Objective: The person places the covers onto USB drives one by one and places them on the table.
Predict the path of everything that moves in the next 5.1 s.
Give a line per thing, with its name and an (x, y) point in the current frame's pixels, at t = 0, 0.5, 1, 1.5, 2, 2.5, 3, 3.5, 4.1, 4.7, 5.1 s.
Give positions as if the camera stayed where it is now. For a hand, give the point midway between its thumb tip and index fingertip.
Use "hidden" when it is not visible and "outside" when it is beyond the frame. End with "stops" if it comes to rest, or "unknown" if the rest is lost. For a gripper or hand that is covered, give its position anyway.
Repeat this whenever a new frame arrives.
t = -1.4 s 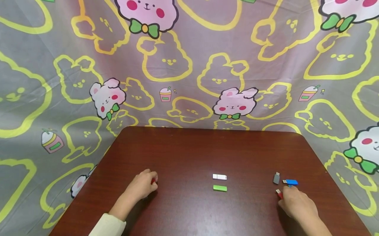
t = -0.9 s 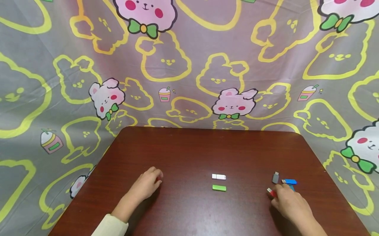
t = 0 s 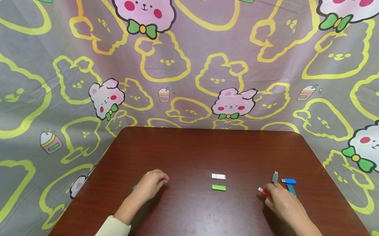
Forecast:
red USB drive: (264, 192) (253, 190) (245, 190) (236, 189) (226, 190) (222, 190) (223, 190) (223, 189) (223, 190) (221, 190) (220, 192)
red USB cap: hidden (179, 180) (192, 182) (201, 186) (209, 188) (213, 190) (216, 189) (215, 188) (215, 188) (216, 189) (216, 192)
left hand: (167, 181) (182, 183) (193, 185) (203, 188) (211, 191) (214, 191) (218, 191) (216, 190) (217, 191) (217, 190) (216, 193)
right hand: (266, 196) (255, 194) (248, 193) (238, 192) (229, 193) (225, 193) (223, 192) (225, 191) (224, 192) (221, 191) (221, 194)

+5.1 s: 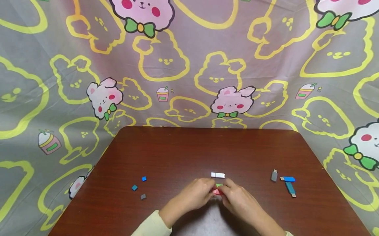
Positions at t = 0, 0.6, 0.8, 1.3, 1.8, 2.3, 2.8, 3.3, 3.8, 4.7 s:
left hand: (214, 193) (215, 194) (214, 195) (214, 197) (213, 198) (212, 198) (210, 195) (189, 185) (179, 183) (157, 178)
right hand: (220, 194) (224, 196) (223, 196) (223, 198) (224, 200) (224, 200) (226, 195) (246, 185) (253, 185) (281, 182)

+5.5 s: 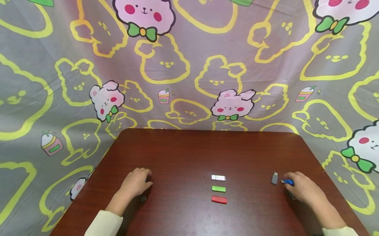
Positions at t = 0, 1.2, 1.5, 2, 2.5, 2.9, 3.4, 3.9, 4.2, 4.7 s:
blue USB drive: (288, 182) (287, 181) (287, 180) (285, 180) (277, 176) (258, 182) (250, 187) (239, 192) (234, 193) (229, 194)
blue USB cap: hidden (144, 180) (145, 180) (149, 176) (163, 175) (179, 180) (190, 183) (201, 188) (205, 190) (210, 192)
left hand: (150, 181) (144, 182) (145, 182) (149, 179) (163, 177) (180, 182) (190, 185) (201, 190) (205, 193) (210, 195)
right hand: (286, 182) (288, 182) (287, 182) (287, 183) (276, 179) (258, 184) (250, 190) (238, 193) (233, 195) (227, 196)

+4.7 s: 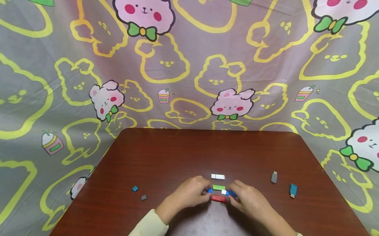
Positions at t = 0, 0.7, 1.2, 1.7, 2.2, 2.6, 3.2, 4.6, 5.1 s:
blue USB drive: (229, 193) (224, 194) (224, 195) (224, 193) (222, 191) (223, 191) (232, 189) (243, 180) (243, 179)
blue USB cap: (210, 191) (214, 193) (215, 193) (217, 192) (218, 190) (219, 190) (226, 188) (238, 180) (237, 179)
left hand: (210, 194) (214, 196) (215, 196) (218, 194) (218, 191) (219, 191) (218, 188) (199, 193) (195, 192)
right hand: (227, 195) (223, 197) (223, 197) (223, 196) (223, 192) (223, 191) (231, 192) (244, 181) (243, 182)

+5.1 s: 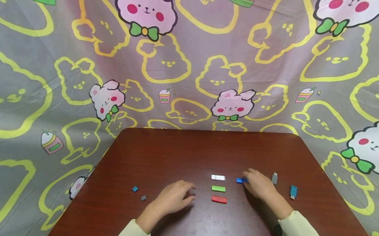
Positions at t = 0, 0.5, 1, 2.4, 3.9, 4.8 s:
left hand: (195, 194) (188, 192) (173, 189) (137, 190) (138, 194) (145, 200)
right hand: (243, 183) (246, 182) (260, 178) (275, 181) stops

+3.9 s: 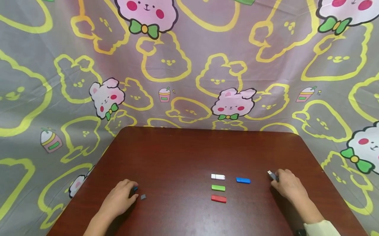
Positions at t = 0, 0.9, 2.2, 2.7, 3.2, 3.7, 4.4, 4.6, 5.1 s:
gray USB drive: (272, 176) (273, 177) (267, 180) (265, 182) (262, 183) (257, 185) (246, 189) (243, 191) (237, 193)
gray USB cap: (143, 197) (144, 196) (162, 190) (170, 190) (178, 190) (186, 189) (196, 189) (198, 190) (203, 191)
left hand: (137, 192) (145, 199) (164, 192) (172, 193) (179, 192) (188, 191) (197, 192) (200, 192) (204, 194)
right hand: (276, 181) (277, 182) (270, 185) (269, 187) (265, 188) (260, 190) (249, 195) (245, 195) (241, 197)

